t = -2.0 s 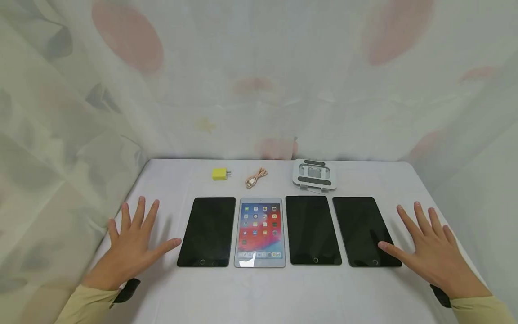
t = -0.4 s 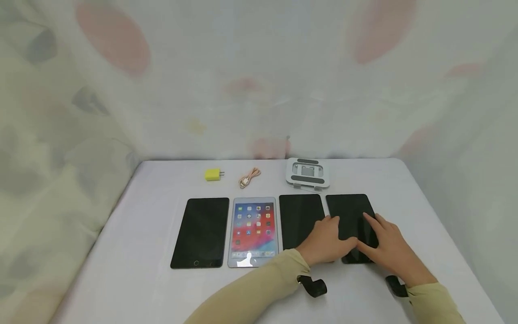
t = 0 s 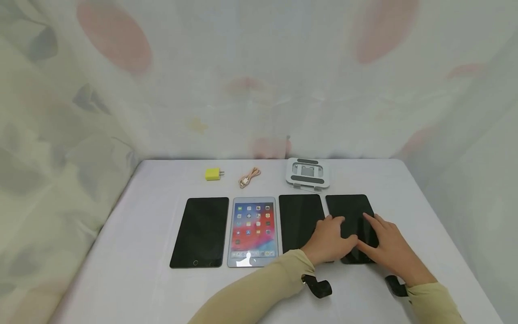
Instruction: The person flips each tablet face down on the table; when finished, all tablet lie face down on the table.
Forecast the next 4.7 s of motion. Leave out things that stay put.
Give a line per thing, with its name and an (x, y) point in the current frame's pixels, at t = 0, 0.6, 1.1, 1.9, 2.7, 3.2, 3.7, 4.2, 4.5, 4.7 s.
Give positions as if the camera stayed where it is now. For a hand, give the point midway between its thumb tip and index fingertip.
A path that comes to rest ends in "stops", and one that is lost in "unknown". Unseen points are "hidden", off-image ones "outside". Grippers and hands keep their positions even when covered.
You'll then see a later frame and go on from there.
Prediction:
space gray tablet with black front: (359, 228) (359, 227) (357, 226) (353, 226) (347, 223) stops
left hand: (346, 227) (340, 220) (335, 218) (335, 212) (333, 206) (332, 204) (332, 203) (333, 202) stops
right hand: (355, 229) (354, 225) (352, 223) (346, 224) (340, 219) (339, 218) (338, 218) (339, 216) (340, 214) (342, 213)

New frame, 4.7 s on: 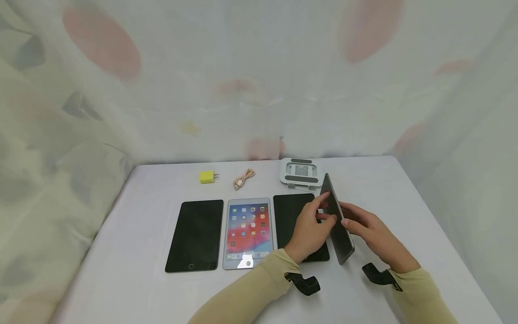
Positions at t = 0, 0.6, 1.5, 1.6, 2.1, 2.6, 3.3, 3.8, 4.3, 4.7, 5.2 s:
space gray tablet with black front: (337, 220) (345, 219) (355, 221) stops
left hand: (329, 203) (336, 212) (333, 219) (333, 219) (334, 221) (335, 224) (294, 222) (285, 226) (285, 225) (283, 221) (280, 219)
right hand: (335, 211) (350, 212) (371, 218) (372, 220) (371, 223) (369, 222) (316, 216) (302, 217) stops

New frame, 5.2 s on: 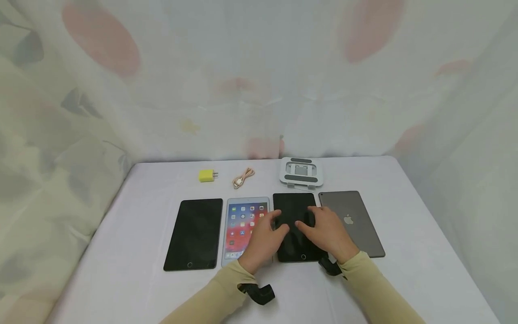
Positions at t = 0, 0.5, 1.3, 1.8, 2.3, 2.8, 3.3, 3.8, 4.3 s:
space gray tablet with black front: (299, 227) (298, 226) (296, 225) (294, 224) (293, 223) (293, 222) (292, 221) stops
left hand: (279, 218) (275, 214) (272, 213) (271, 209) (272, 206) (274, 203) stops
right hand: (299, 218) (297, 218) (293, 219) (289, 218) (286, 218) (285, 217) (283, 215) stops

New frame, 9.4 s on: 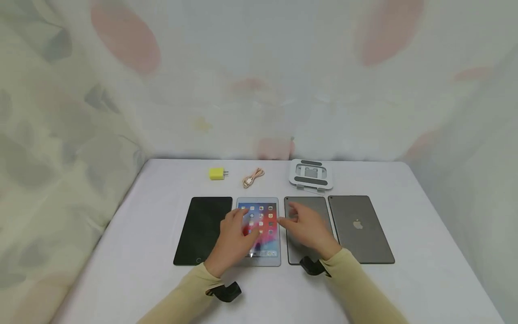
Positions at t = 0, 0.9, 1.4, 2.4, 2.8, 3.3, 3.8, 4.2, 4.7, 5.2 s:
left hand: (248, 220) (239, 229) (234, 220) (233, 212) (234, 209) (237, 205) (243, 202) (245, 203) stops
right hand: (278, 212) (260, 219) (260, 219) (259, 219) (257, 218) (254, 218) (252, 216) (250, 215) (249, 214) (251, 209)

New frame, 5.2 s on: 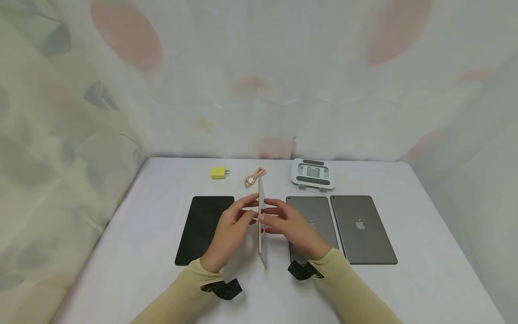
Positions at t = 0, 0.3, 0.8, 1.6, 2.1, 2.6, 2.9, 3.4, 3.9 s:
gold tablet with white front: (261, 222) (264, 222) (271, 222) (283, 225) (273, 226) (267, 228) (264, 228) stops
left hand: (251, 204) (255, 205) (262, 210) (266, 217) (255, 217) (247, 217) (244, 217) stops
right hand: (254, 209) (257, 206) (266, 206) (288, 211) (284, 216) (280, 220) (279, 221) (275, 223) (269, 229)

